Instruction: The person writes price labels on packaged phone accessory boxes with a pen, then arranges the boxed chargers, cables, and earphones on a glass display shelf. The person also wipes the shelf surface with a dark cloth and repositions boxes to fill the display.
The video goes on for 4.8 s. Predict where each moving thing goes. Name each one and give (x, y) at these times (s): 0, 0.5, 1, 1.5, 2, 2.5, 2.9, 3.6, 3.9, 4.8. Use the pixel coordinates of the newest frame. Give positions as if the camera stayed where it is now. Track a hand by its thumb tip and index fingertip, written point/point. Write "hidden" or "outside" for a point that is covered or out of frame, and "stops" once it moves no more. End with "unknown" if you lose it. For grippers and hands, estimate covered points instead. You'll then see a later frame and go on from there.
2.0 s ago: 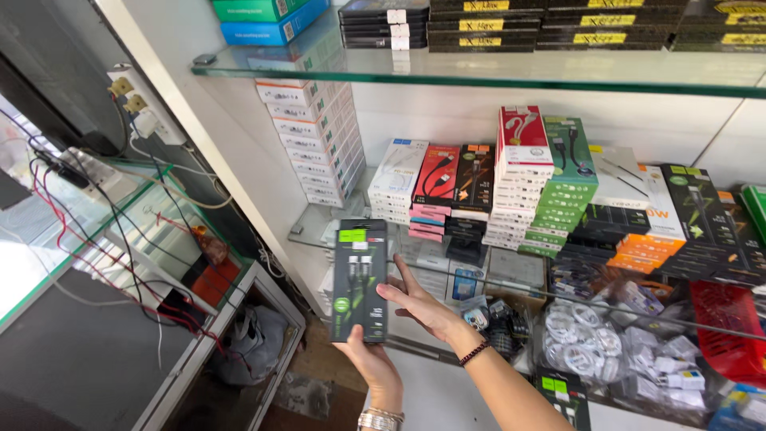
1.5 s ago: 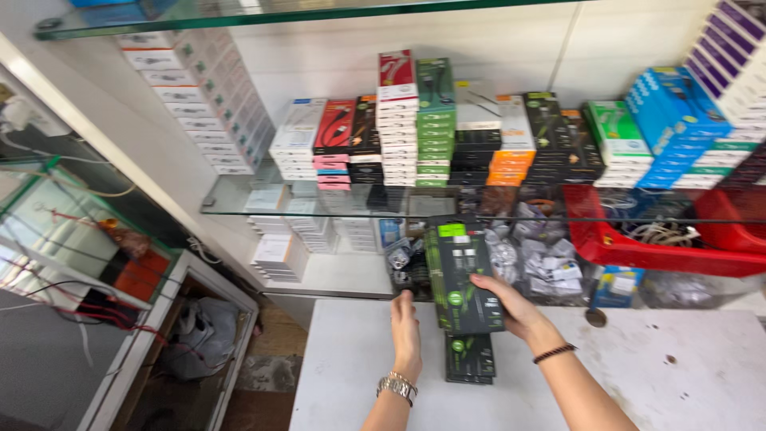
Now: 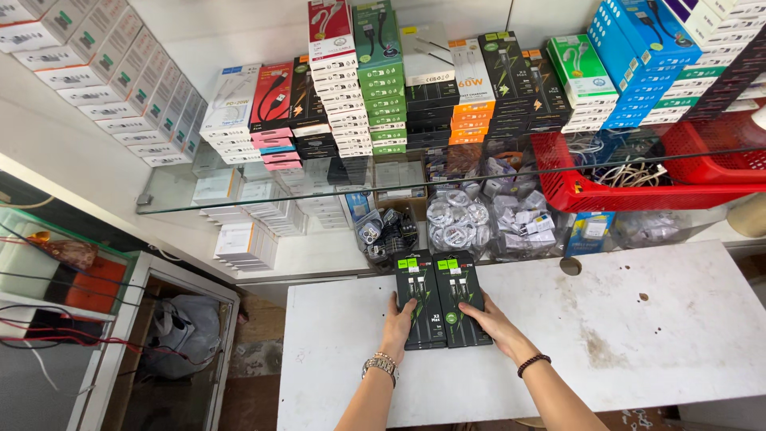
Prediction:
stack of black and green cable boxes: (461, 300) (467, 293) (505, 257) (514, 268) (492, 296) (471, 284) stops
stack of black and green cable boxes: (420, 303) (422, 290) (434, 246) (454, 257) (430, 302) (430, 292) stops
stack of white PD 20W cable boxes: (231, 110) (231, 110) (231, 110) (231, 110) (231, 110) (231, 110) (231, 110) (231, 103) (222, 103) (329, 263)
left hand: (415, 296)/(398, 288) (426, 290)/(403, 270) (437, 262)/(414, 220) (452, 267)/(430, 232) (431, 295)/(418, 286) (340, 237)/(325, 227) (203, 141)/(205, 156) (202, 104)/(232, 118) (211, 110)/(214, 126) (289, 291)/(305, 270)
right hand: (457, 303)/(468, 285) (463, 299)/(475, 280) (494, 277)/(516, 243) (508, 283)/(523, 251) (487, 294)/(494, 290) (448, 214)/(449, 205) (293, 182)/(288, 180) (315, 192)/(309, 190) (328, 202)/(322, 199) (341, 254)/(350, 224)

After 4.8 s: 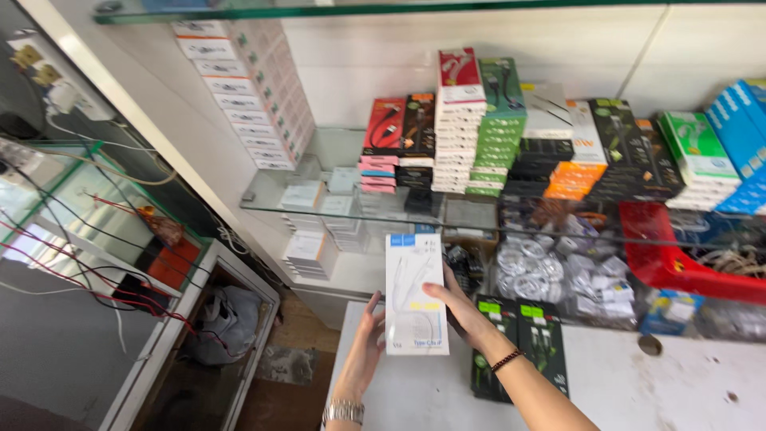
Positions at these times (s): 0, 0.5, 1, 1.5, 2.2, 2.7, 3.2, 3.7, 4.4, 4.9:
stack of black and green cable boxes: (542, 347) (542, 347) (546, 357) (554, 357) (556, 346) stops
stack of white PD 20W cable boxes: (415, 293) (446, 340) (455, 339) (457, 341) (456, 334) stops
stack of red cable boxes: (383, 139) (383, 139) (383, 139) (383, 139) (383, 139) (378, 145) (373, 183) (460, 274) (601, 367) (597, 340)
left hand: (369, 311)/(379, 292) (451, 328)/(433, 315) (463, 323)/(417, 290) (488, 364)/(449, 300) (367, 154)/(345, 169) (353, 140)/(360, 169) (355, 178)/(364, 190) (462, 310)/(440, 290) (542, 394)/(531, 341) (505, 298)/(490, 287)
right hand: (427, 287)/(432, 257) (571, 313)/(570, 305) (553, 332)/(544, 345) (551, 346)/(548, 347) (419, 221)/(417, 207) (375, 203)/(372, 192) (390, 194)/(380, 200) (495, 290)/(482, 272) (607, 378)/(591, 364) (601, 299)/(624, 290)

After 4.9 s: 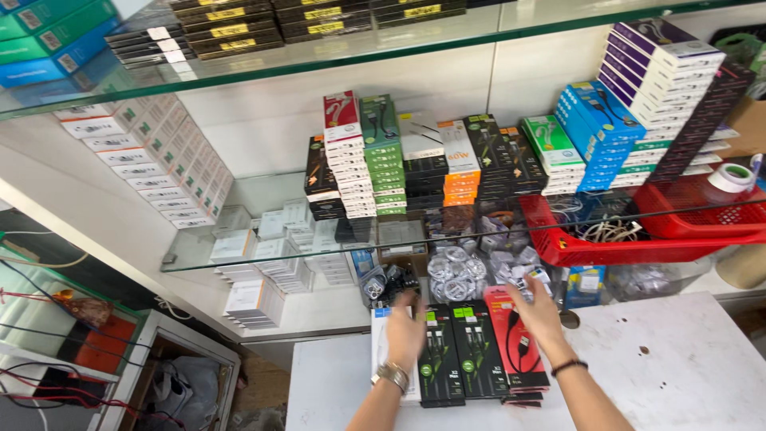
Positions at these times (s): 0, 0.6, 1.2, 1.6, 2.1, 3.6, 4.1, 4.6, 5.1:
stack of black and orange cable boxes: (321, 174) (323, 173) (320, 185) (316, 188) (310, 185) (560, 313) (577, 342) (596, 352) (602, 352)
left hand: (424, 301)/(413, 294) (306, 178)/(309, 191) (313, 186)/(315, 203) (301, 182)/(321, 193) (297, 181)/(311, 188) (543, 335)/(515, 310) (532, 369)/(517, 345) (558, 373)/(549, 354) (544, 382)/(528, 337)
right hand: (504, 283)/(524, 271) (338, 225)/(346, 213) (348, 217)/(349, 215) (343, 233)/(355, 214) (330, 230)/(340, 218) (590, 331)/(575, 329) (595, 348)/(578, 347) (610, 367)/(624, 345) (555, 352)/(575, 326)

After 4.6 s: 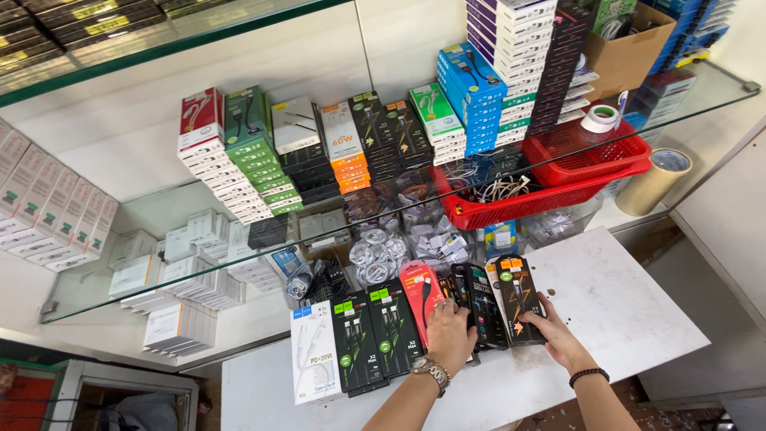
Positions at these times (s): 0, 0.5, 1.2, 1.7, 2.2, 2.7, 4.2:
stack of black and orange cable boxes: (503, 303) (506, 303) (500, 303) (500, 298) (501, 298) (500, 284) (465, 293)
stack of red and white cable boxes: (205, 129) (205, 129) (205, 129) (205, 129) (205, 129) (205, 129) (182, 138)
left hand: (474, 330)/(466, 314) (464, 341)/(447, 302) (456, 341)/(439, 302) (456, 342)/(440, 302) (456, 342)/(440, 302) (457, 341)/(440, 302) (176, 162)/(219, 175)
right hand: (518, 314)/(533, 290) (471, 311)/(487, 282) (466, 344)/(472, 291) (468, 326)/(486, 283) (502, 324)/(538, 277) (496, 321)/(536, 270) (255, 204)/(254, 193)

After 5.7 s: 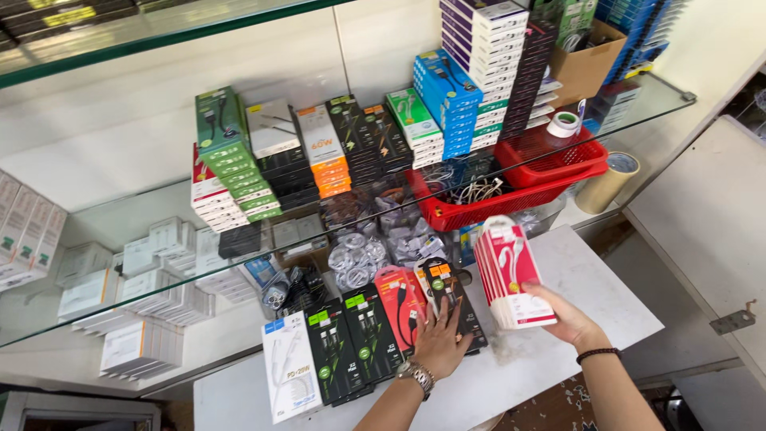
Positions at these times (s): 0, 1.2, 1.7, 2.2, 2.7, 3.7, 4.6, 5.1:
stack of red and white cable boxes: (512, 274) (450, 279) stops
stack of red and white cable boxes: (213, 195) (213, 195) (218, 177) (221, 243) (484, 250) (501, 265) stops
stack of white and orange 20W charger boxes: (14, 215) (14, 215) (14, 215) (14, 215) (14, 215) (14, 215) outside outside
stack of white and orange 20W charger boxes: (36, 251) (36, 251) (36, 251) (36, 251) (36, 251) (36, 251) (3, 239) (19, 242)
left hand: (471, 333)/(456, 298) (191, 199)/(203, 205) (216, 175)/(217, 190) (235, 269)/(218, 258) (459, 313)/(439, 276) (376, 276)/(366, 257) (3, 256)/outside (40, 236)/(12, 263)
right hand: (523, 283)/(511, 282) (253, 238)/(252, 215) (265, 245)/(265, 216) (265, 239)/(271, 223) (503, 258)/(492, 250) (435, 222)/(432, 214) (123, 278)/(122, 276) (116, 247)/(121, 245)

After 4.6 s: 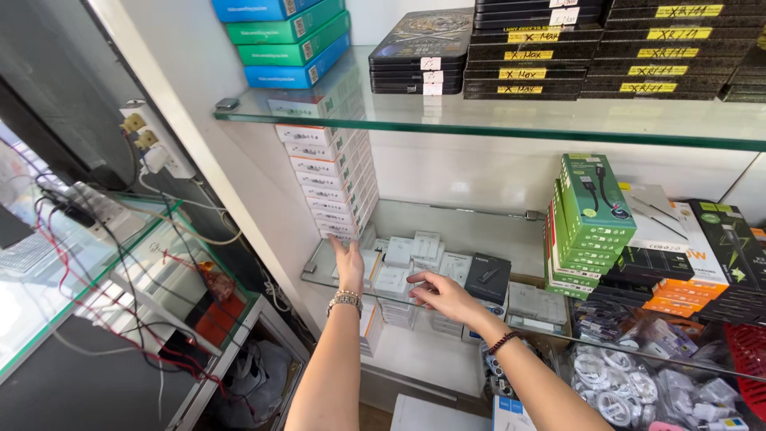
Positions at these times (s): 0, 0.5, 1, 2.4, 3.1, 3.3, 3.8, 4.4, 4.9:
stack of white and orange 20W charger boxes: (321, 129) (332, 133) (341, 132) (385, 151) (425, 181) (456, 214) (462, 405) outside outside
stack of white and orange 20W charger boxes: (341, 206) (350, 213) (359, 210) (376, 214) stops
left hand: (355, 229)/(325, 221) (378, 223)/(343, 230) (363, 235)/(343, 214) (353, 174)/(341, 176) (416, 207)/(382, 186) (432, 270)/(404, 236) (419, 378)/(435, 380) (436, 390)/(458, 404) (447, 374)/(415, 359)
right hand: (415, 290)/(407, 283) (416, 257)/(412, 252) (370, 231)/(377, 205) (451, 148)/(451, 139) (476, 149)/(464, 162) (496, 225)/(482, 216) outside/(473, 386) outside/(470, 422) (491, 401)/(505, 372)

